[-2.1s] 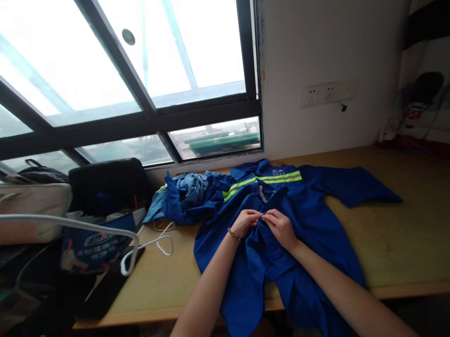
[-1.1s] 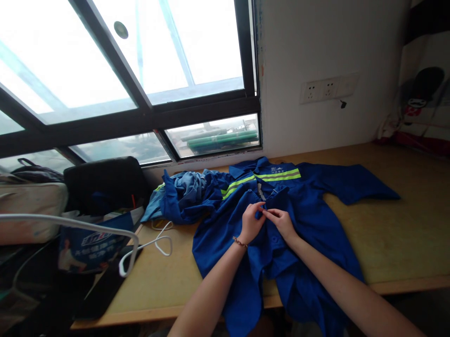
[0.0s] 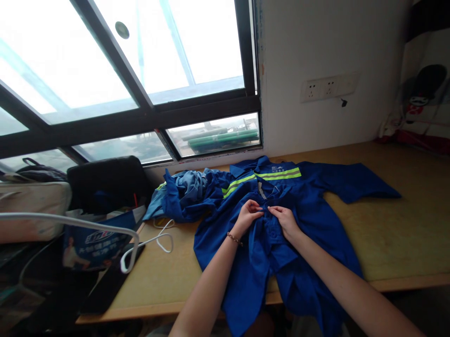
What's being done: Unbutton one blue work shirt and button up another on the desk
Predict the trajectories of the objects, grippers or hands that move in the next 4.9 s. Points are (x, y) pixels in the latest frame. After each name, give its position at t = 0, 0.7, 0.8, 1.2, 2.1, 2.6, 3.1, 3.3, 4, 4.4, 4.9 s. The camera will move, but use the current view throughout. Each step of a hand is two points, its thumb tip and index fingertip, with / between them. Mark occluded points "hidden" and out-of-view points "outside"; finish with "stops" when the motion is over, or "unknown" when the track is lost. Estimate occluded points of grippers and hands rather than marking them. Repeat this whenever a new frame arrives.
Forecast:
dark blue work shirt with reflective stripes: (273, 225) (272, 224) (272, 223) (274, 224) (272, 227) (273, 227) (273, 226) (273, 228) (273, 227) (272, 228) (279, 237)
left hand: (264, 213)/(258, 207) (240, 202)/(236, 198) (235, 201)/(234, 195) (271, 216)/(267, 216) (265, 210)/(261, 206) (264, 210)/(263, 206) (268, 211)/(269, 206) (270, 214)/(268, 203) (271, 215)/(268, 206) (256, 208)/(236, 195) (274, 221)/(270, 204)
right hand: (270, 209)/(268, 210) (280, 200)/(281, 202) (282, 199)/(283, 201) (283, 196)/(284, 200) (269, 208)/(270, 210) (269, 207)/(271, 210) (269, 207)/(267, 211) (265, 210)/(267, 212) (273, 205)/(272, 208) (291, 199)/(288, 199) (271, 214)/(265, 210)

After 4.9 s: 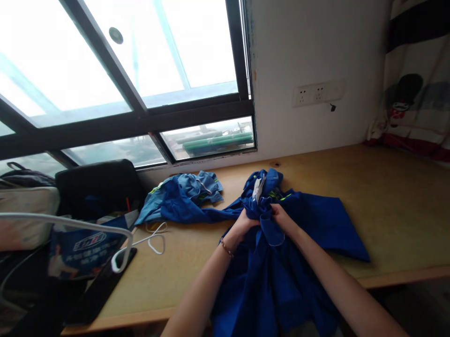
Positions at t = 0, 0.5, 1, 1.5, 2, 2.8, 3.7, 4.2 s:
dark blue work shirt with reflective stripes: (271, 239) (193, 151) (174, 193) (174, 197) stops
left hand: (266, 223)/(262, 206) (200, 157)/(195, 143) (197, 212)/(187, 200) (237, 221)/(242, 218) (234, 221)/(240, 218) (234, 219)/(240, 215) (233, 218)/(238, 215) (225, 216)/(230, 211)
right hand: (262, 216)/(257, 213) (290, 206)/(280, 201) (284, 211)/(277, 212) stops

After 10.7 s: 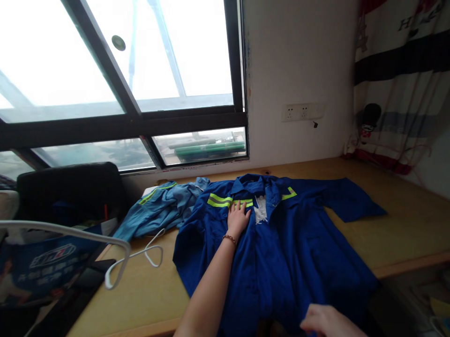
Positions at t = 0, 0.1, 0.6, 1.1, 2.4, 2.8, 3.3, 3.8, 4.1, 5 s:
dark blue work shirt with reflective stripes: (266, 243) (266, 244) (261, 239) (258, 239) stops
left hand: (250, 210)/(246, 202) (250, 211)/(246, 203) (249, 210)/(245, 203) (249, 211)/(252, 204) (253, 204)/(252, 205) (252, 204)/(252, 204) (252, 203)/(253, 205) (255, 205)/(253, 209) (255, 205)/(253, 211) (253, 210)/(247, 206)

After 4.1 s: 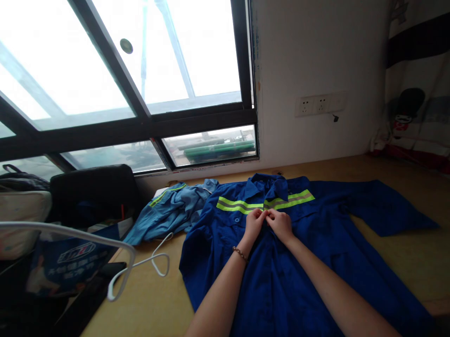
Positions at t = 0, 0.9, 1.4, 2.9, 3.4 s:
dark blue work shirt with reflective stripes: (271, 247) (270, 247) (271, 247) (276, 263) (274, 262)
left hand: (267, 212)/(264, 218) (265, 217)/(258, 212) (266, 215)/(262, 209) (258, 238)/(262, 235) (265, 240)/(263, 240)
right hand: (267, 214)/(265, 216) (266, 214)/(267, 215) (268, 211)/(272, 214) (275, 231)/(271, 231) (268, 238)/(265, 238)

